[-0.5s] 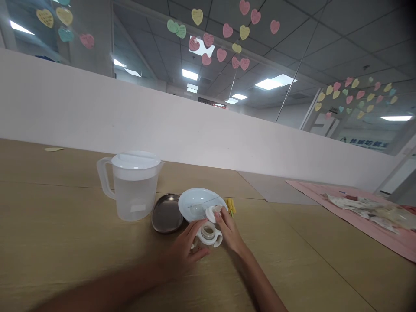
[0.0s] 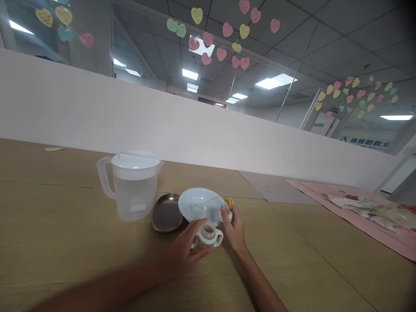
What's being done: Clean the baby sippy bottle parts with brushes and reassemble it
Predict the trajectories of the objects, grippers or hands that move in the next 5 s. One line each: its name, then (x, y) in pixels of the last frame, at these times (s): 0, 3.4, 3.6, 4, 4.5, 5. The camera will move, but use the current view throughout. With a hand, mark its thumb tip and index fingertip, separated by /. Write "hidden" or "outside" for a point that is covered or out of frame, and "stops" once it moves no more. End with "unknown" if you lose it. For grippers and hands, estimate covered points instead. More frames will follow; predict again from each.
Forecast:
translucent lidded pitcher: (135, 185) hidden (148, 173) (164, 172) stops

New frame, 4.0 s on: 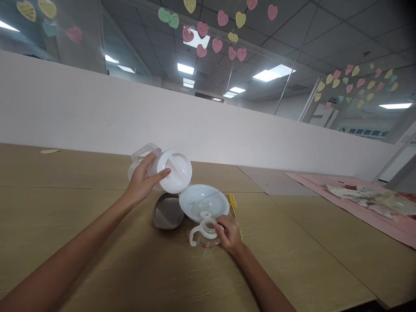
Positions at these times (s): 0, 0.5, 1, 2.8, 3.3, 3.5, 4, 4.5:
translucent lidded pitcher: (162, 170) (164, 171) (165, 170) hidden (141, 179) stops
right hand: (215, 226)/(213, 231) (214, 225)/(213, 231) (214, 225)/(213, 231) (214, 225)/(215, 231) (215, 226)/(214, 230) (219, 226)/(214, 225) (235, 201)/(232, 207) (234, 217)/(230, 217)

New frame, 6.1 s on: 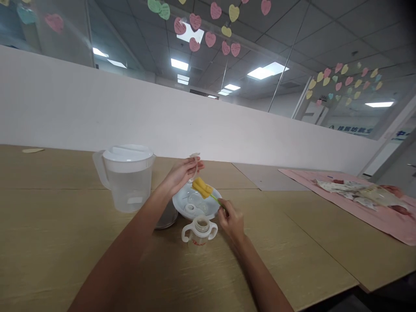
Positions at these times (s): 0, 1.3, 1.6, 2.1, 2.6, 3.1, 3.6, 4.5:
clear dome cap: hidden hidden (198, 181) (210, 184) (212, 183) (210, 185) (212, 187) (212, 188)
weighted straw with clear disc: (194, 167) hidden hidden (164, 212) stops
yellow sponge brush with green handle: (208, 192) (213, 188) (221, 185) (218, 192) (221, 192) (219, 192) stops
right hand: (223, 209)/(218, 201) (225, 207)/(222, 199) (228, 203)/(227, 196) (225, 203)/(223, 202) (224, 203)/(223, 204) (224, 203)/(223, 203) (225, 207)/(222, 206) (222, 205)/(221, 208)

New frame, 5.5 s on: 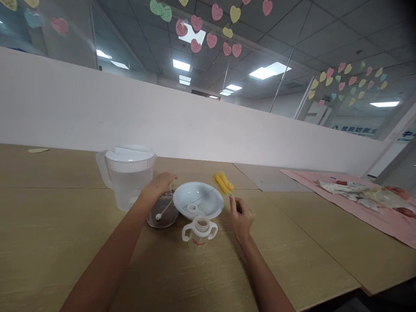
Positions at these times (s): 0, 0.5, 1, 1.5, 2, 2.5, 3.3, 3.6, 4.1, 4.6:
white screw collar ring: (192, 208) (192, 208) (192, 208) (192, 208) (192, 208) (192, 208) (192, 208) (192, 208) (198, 199) (207, 188)
clear silicone nipple: (203, 209) (203, 209) (202, 198) (202, 187) (202, 174) (168, 196) (165, 205) (166, 211) stops
yellow sponge brush with green handle: (227, 188) (220, 191) stops
left hand: (168, 186)/(177, 179) (176, 190)/(182, 179) (205, 206)/(207, 208) (200, 186)/(205, 182) (200, 173)/(203, 168) (167, 190)/(172, 192) (164, 202)/(170, 197) (167, 206)/(177, 194) (194, 211)/(193, 212) (203, 190)/(205, 189)

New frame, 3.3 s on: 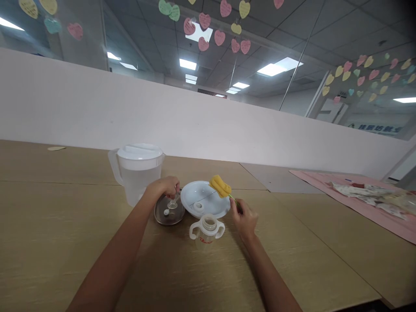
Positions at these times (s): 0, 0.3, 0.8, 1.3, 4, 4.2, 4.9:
white screw collar ring: (198, 206) (198, 206) (205, 198) (215, 186) (176, 209) stops
yellow sponge brush with green handle: (226, 191) (225, 191) (225, 191) (227, 189) (223, 192) (222, 192) (235, 185)
left hand: (172, 199)/(177, 195) (174, 203)/(184, 192) (201, 209)/(199, 210) (211, 188)/(213, 188) unknown
right hand: (232, 201)/(233, 204) (232, 201)/(233, 204) (231, 201)/(232, 204) (232, 200)/(232, 203) (230, 201)/(231, 205) (230, 201)/(231, 204) (241, 203)/(238, 197)

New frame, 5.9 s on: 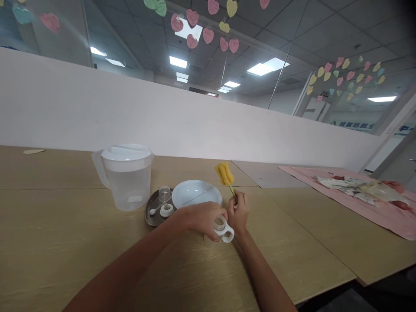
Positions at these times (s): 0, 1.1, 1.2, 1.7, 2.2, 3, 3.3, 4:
sippy bottle with white handles: (218, 228) (189, 180) (192, 184) (182, 176) (228, 226) (205, 233) stops
weighted straw with clear disc: (158, 207) (158, 207) (158, 207) (158, 207) (158, 207) hidden hidden (172, 180)
yellow sponge brush with green handle: (229, 181) (212, 189) (211, 190) (231, 177) hidden hidden (227, 198) (227, 198)
thin wire straw brush: (196, 197) (196, 197) (196, 197) (196, 197) (196, 197) (196, 197) (196, 198) (234, 161)
left hand: (219, 242)/(226, 224) (193, 185)/(200, 174) (197, 190)/(205, 181) (190, 179)/(194, 168) (242, 243)/(237, 211) (174, 198)/(175, 201) (169, 201)/(166, 211) (170, 185)/(166, 185)
right hand: (234, 200)/(231, 192) (227, 202)/(223, 196) (225, 202)/(222, 197) (240, 198)/(239, 198) unknown

